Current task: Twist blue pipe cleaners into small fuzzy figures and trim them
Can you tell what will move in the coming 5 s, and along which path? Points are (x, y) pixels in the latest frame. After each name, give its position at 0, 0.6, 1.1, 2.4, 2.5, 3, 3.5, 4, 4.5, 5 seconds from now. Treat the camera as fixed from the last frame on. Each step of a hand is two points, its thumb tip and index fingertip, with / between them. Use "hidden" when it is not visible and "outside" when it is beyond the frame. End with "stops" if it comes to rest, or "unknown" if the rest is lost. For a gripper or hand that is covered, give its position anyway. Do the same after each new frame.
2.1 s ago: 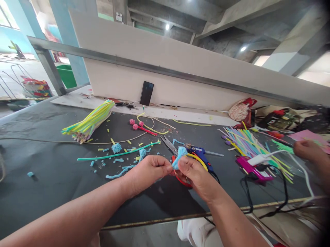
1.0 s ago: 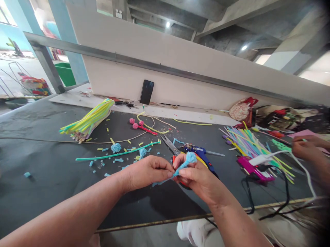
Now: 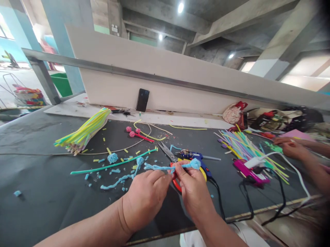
blue pipe cleaner figure: (193, 165) (194, 162) (188, 164) (175, 162) (180, 165) (171, 152) (169, 154) (170, 154) (178, 161) (200, 155)
blue pipe cleaner figure: hidden hidden hidden (176, 176) (177, 174) (176, 169) (176, 175) (179, 170) (179, 173) (198, 171)
left hand: (168, 182)/(172, 181) (171, 189)/(175, 191) (158, 167)/(165, 161) (169, 190)/(167, 185) (168, 188)/(166, 183) (168, 178)/(166, 174) (165, 176)/(162, 175) (161, 178)/(162, 175) (165, 180)/(161, 172) (172, 180)/(168, 191)
right hand: (175, 163)/(175, 168) (177, 161)/(177, 171) (173, 171)/(175, 172) (172, 183)/(169, 168) (172, 182)/(170, 164) (169, 175)/(169, 173) (169, 181)/(171, 176) (173, 177)/(175, 174) (165, 172)/(167, 167) (186, 164)/(188, 165)

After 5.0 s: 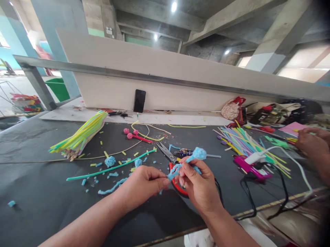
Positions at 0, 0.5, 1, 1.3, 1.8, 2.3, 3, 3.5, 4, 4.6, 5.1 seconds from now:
blue pipe cleaner figure: (198, 154) (184, 152) (187, 153) (178, 156) (176, 165) (187, 156) (191, 159) (179, 164) (175, 161) (175, 164) (181, 166)
blue pipe cleaner figure: (196, 171) (193, 170) (191, 169) (185, 170) (178, 176) (183, 175) (191, 173) (184, 178) (184, 172) (181, 175) hidden
left hand: (170, 181)/(166, 193) (159, 179)/(161, 188) (156, 174)/(164, 172) (167, 175)/(164, 181) (158, 174)/(159, 178) (162, 182)/(167, 173) (168, 176)/(169, 182) (169, 188)/(161, 186) (164, 184)/(161, 186) (162, 184)/(163, 194) (165, 181)/(165, 190)
right hand: (183, 165)/(186, 165) (174, 160)/(177, 167) (177, 161)/(181, 168) (171, 166)/(168, 169) (168, 170)/(169, 174) (174, 160)/(177, 170) (176, 167)/(176, 170) (167, 177)/(170, 179) (170, 169)/(167, 168) (167, 169)/(171, 176) (170, 170)/(172, 176)

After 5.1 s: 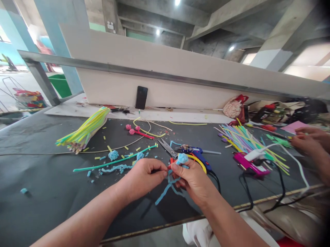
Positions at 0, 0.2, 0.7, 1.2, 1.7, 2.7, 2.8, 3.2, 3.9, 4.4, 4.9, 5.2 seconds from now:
blue pipe cleaner figure: (181, 159) (180, 158) (181, 158) (183, 156) (170, 137) (154, 215) (152, 213) (152, 210) (169, 221) (165, 231) (157, 208) (156, 230)
blue pipe cleaner figure: hidden hidden hidden hidden (181, 168) (175, 216) (174, 224) outside hidden hidden hidden hidden
left hand: (165, 173)/(166, 182) (163, 176)/(163, 185) (174, 179)/(174, 187) (173, 170)/(172, 177) (160, 153)/(158, 158) outside outside outside outside outside outside outside
right hand: (171, 163)/(173, 169) (168, 162)/(173, 170) (173, 166)/(168, 167) (170, 157)/(175, 166) (168, 165)/(166, 163) outside outside outside/(146, 237) (153, 241)/outside outside (143, 226)/(155, 239) outside

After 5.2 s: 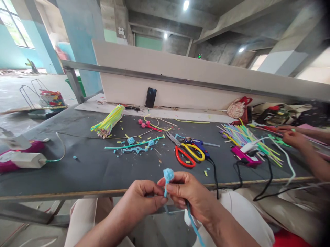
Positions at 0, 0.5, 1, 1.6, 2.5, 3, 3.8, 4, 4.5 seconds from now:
blue pipe cleaner figure: (168, 176) (169, 169) (175, 175) (171, 168) (171, 167) (173, 170) (171, 172) (170, 171) (173, 172)
left hand: (166, 200)/(163, 204) (157, 188)/(158, 199) (169, 190)/(160, 198) (159, 185)/(163, 194) (162, 183)/(162, 192) (162, 187)/(160, 194) (167, 187)/(161, 194) (161, 192)/(161, 200) (167, 190)/(165, 194)
right hand: (165, 186)/(161, 185) (163, 175)/(170, 182) (165, 182)/(167, 187) (162, 173)/(169, 182) (164, 174)/(166, 180) (162, 178)/(167, 183) (165, 180)/(167, 184) (164, 180)/(170, 187) (166, 180)/(163, 179)

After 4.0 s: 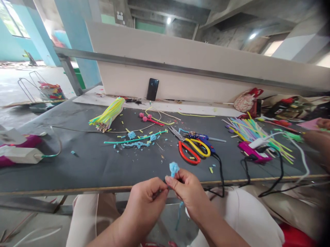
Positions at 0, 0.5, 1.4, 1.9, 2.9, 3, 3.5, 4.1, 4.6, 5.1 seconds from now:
blue pipe cleaner figure: (174, 169) (178, 170) (186, 158) (176, 157) (178, 162) (175, 162) (168, 154) (158, 155) (165, 152) (166, 157)
blue pipe cleaner figure: hidden hidden hidden hidden (140, 157) (159, 168) (163, 162) (162, 164) (170, 160) (171, 162)
left hand: (164, 190)/(164, 199) (170, 190)/(169, 193) (146, 167)/(152, 160) (171, 183)/(171, 180) (139, 166)/(137, 169) (153, 174)/(152, 176) (161, 170)/(158, 170) (164, 170)/(159, 171) (162, 170)/(161, 168) (162, 171)/(166, 167)
right hand: (167, 178)/(174, 185) (170, 179)/(166, 177) (175, 160)/(181, 167) (166, 159)/(166, 164) (165, 165)/(166, 171) (164, 167)/(166, 172) (162, 170)/(164, 170) (160, 173)/(154, 168) (168, 166)/(165, 170) (167, 167)/(161, 168)

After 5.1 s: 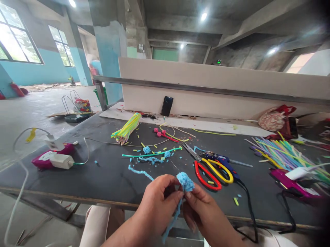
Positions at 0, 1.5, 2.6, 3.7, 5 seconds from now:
blue pipe cleaner figure: (183, 179) (186, 163) (187, 155) (185, 163) (184, 160)
blue pipe cleaner figure: (188, 186) (183, 166) (191, 159) (191, 166) (190, 163)
left hand: (179, 195)/(182, 191) (186, 155)/(189, 157) (191, 166)/(183, 170) (190, 177)/(187, 176) (186, 171)/(190, 175)
right hand: (184, 191)/(177, 191) (185, 167)/(187, 172) (187, 164)/(187, 167) (189, 172)/(188, 173) (189, 167)/(192, 170)

